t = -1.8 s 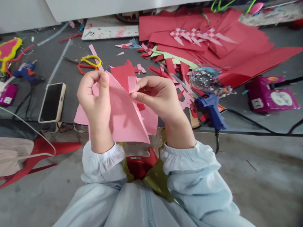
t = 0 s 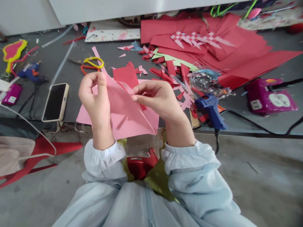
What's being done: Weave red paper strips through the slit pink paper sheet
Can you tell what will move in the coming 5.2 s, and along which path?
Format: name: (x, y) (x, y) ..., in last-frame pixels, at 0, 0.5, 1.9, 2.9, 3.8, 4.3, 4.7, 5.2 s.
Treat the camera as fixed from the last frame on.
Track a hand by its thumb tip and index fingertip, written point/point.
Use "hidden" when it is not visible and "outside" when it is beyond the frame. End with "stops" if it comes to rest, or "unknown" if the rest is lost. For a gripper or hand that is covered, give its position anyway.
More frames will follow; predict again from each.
pink paper sheet: (123, 112) (123, 111) (122, 112) (120, 112) (118, 110) (118, 108) (117, 109) (120, 98)
narrow pink paper strip: (126, 88) (126, 93) (118, 99) (134, 105) (135, 115) (138, 116) (134, 110) (142, 102)
left hand: (104, 72)/(106, 79) (101, 72)/(104, 79) (100, 72)/(102, 78) (97, 74)/(102, 78) (94, 72)/(100, 77) (90, 70)/(97, 77) (90, 70)/(95, 78) (97, 72)/(87, 66)
right hand: (129, 102)/(132, 96) (129, 99)/(132, 96) (131, 101)/(133, 99) (133, 99)/(135, 98) (132, 102)/(133, 100) (133, 102)/(133, 102) (132, 102)/(134, 102) (136, 94)/(140, 94)

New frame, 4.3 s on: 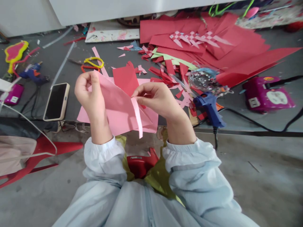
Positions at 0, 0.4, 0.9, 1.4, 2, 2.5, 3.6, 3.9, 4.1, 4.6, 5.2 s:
pink paper sheet: (117, 107) (117, 107) (120, 97) (122, 79) (126, 98) (127, 86) (130, 78) (129, 74) (128, 72) (128, 71) (127, 68)
narrow pink paper strip: (138, 115) (133, 109) (141, 100) (161, 86) (146, 61) (162, 61) (133, 97) (139, 95) (138, 94) (134, 93) (134, 93)
left hand: (90, 69)/(97, 77) (90, 70)/(95, 77) (97, 72)/(87, 66) (113, 86)/(112, 89) (124, 99)/(119, 94) (118, 83)/(119, 99) (130, 86)/(126, 96) (130, 84)/(127, 92) (130, 82)/(126, 93) stops
right hand: (133, 101)/(133, 100) (131, 101)/(134, 101) (135, 93)/(139, 93) (146, 76)/(150, 79) (135, 92)/(139, 84) (135, 89)/(140, 72) (130, 88)/(133, 89) (132, 82)/(132, 88) (131, 81)/(132, 87) (132, 86)/(135, 92) (134, 86)/(136, 91)

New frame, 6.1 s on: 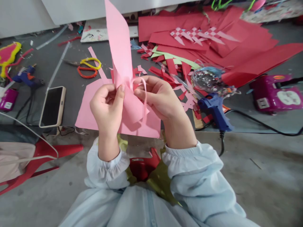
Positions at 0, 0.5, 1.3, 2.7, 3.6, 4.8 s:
pink paper sheet: (123, 68) (129, 75) (136, 68) (126, 64) (121, 63) (125, 62)
narrow pink paper strip: (145, 91) (143, 51) (119, 97) (132, 98) (131, 98) (133, 96)
left hand: (128, 84)/(122, 95) (133, 90)/(125, 96) unknown
right hand: (133, 92)/(135, 84) (154, 68)/(152, 77) (132, 98)/(136, 98) (132, 91)/(136, 95) (131, 93)/(135, 95) (131, 90)/(133, 92)

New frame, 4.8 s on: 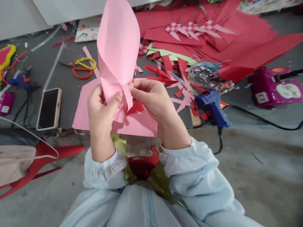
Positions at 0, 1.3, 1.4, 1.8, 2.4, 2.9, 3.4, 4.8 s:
pink paper sheet: (117, 62) (110, 62) (107, 62) (105, 62) (95, 62) (128, 56) (126, 89) (125, 89)
narrow pink paper strip: (128, 96) (136, 91) (139, 90) (145, 89) (163, 72) (201, 65) (219, 68) (174, 78)
left hand: (125, 91)/(116, 89) (127, 86)/(112, 90) (125, 84)/(111, 90) (118, 85)/(106, 90) (99, 84)/(89, 89) (117, 96)/(117, 90) (143, 107)/(137, 105) (160, 103)/(152, 105)
right hand: (125, 90)/(128, 92) (126, 89)/(129, 93) (126, 86)/(128, 91) (131, 83)/(134, 89) (159, 67)/(161, 69) (193, 55)/(195, 57) (208, 56)/(209, 60) (185, 58)/(186, 69)

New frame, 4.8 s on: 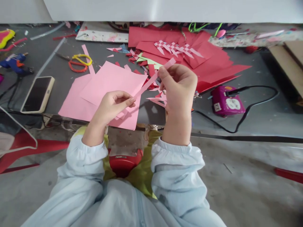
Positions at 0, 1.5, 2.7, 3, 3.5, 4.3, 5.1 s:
narrow pink paper strip: (151, 81) (153, 91) (145, 89) (129, 94) (125, 93) (134, 84) (132, 86)
left hand: (138, 100)/(133, 103) (138, 105)/(134, 109) (134, 103)/(133, 103) (132, 97)/(132, 97) (126, 91)/(127, 93) (130, 93)/(124, 96) (127, 93)/(121, 97)
right hand: (159, 68)/(161, 76) (166, 74)/(170, 77) (154, 79)/(153, 80) (133, 92)/(129, 93) (124, 97)/(122, 94) (127, 84)/(132, 90) (142, 77)/(145, 81)

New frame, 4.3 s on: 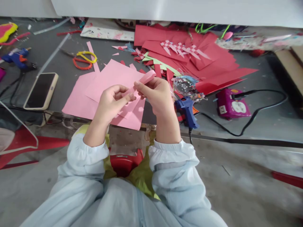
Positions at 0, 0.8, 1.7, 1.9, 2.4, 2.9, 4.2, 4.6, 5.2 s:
narrow pink paper strip: (141, 83) (139, 85) (135, 87) (135, 87) (136, 87) (136, 87) (138, 87) (140, 86) (133, 97)
left hand: (136, 92)/(130, 95) (134, 92)/(127, 96) (120, 78)/(124, 92) (130, 87)/(127, 93) (129, 87)/(127, 92) (129, 87)/(128, 92) (125, 88)/(126, 94) (126, 90)/(126, 94) (120, 102)/(119, 108)
right hand: (134, 83)/(138, 89) (150, 76)/(152, 81) (147, 85)/(153, 88) (146, 86)/(152, 87) (146, 86)/(154, 88) (146, 84)/(154, 87) (152, 83)/(158, 81) (154, 79)/(160, 78) (160, 81)/(162, 82)

